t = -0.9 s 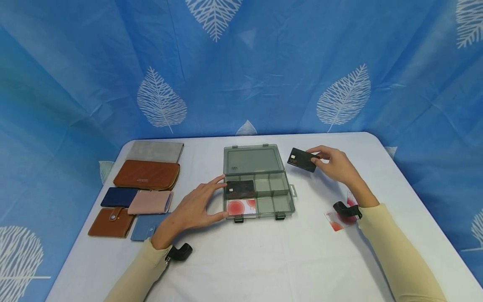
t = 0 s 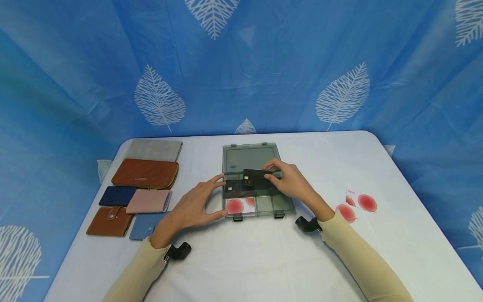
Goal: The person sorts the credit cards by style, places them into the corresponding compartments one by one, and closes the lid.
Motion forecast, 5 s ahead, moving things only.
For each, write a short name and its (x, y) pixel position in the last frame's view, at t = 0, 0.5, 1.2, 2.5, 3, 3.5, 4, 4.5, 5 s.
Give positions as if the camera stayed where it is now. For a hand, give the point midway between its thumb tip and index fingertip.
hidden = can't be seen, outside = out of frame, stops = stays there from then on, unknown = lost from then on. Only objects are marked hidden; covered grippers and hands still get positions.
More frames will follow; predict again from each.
black credit card: (257, 178) (249, 188) (241, 188) stops
red and white card: (361, 200) (361, 200) (361, 200) (361, 200) (361, 199) (361, 198) (361, 200) (365, 196) (333, 179)
right hand: (266, 174) (258, 182) (251, 189) (291, 177) (332, 181) (361, 197) (370, 205) (375, 198) (342, 175)

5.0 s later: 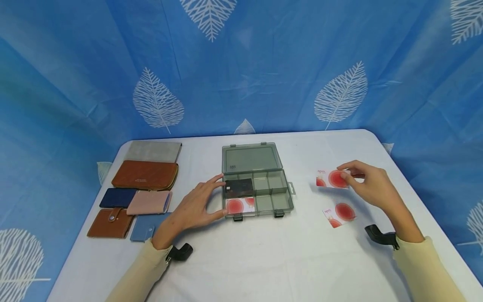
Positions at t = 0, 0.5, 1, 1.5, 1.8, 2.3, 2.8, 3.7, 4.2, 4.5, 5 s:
red and white card: (333, 179) (277, 185) (250, 202) (243, 205) (240, 204) stops
red and white card: (340, 214) (340, 214) (340, 214) (340, 214) (340, 214) (340, 214) (340, 214) (338, 213) (339, 213) (335, 213) (322, 192)
right hand: (342, 175) (286, 180) (260, 198) (253, 202) (251, 204) (249, 209) (263, 202) (340, 207) (348, 217) (344, 213) (331, 187)

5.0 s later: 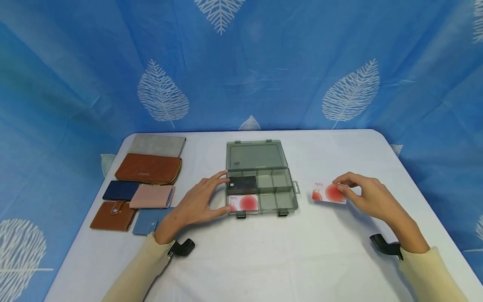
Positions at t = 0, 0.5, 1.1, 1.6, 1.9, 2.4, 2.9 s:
red and white card: (329, 193) (285, 187) (251, 199) (243, 201) stops
left hand: (232, 194) (232, 193) (231, 193) (232, 193) (232, 193) (232, 193) (219, 150)
right hand: (338, 188) (294, 184) (257, 195) (251, 200) (249, 202) (249, 208) (274, 156)

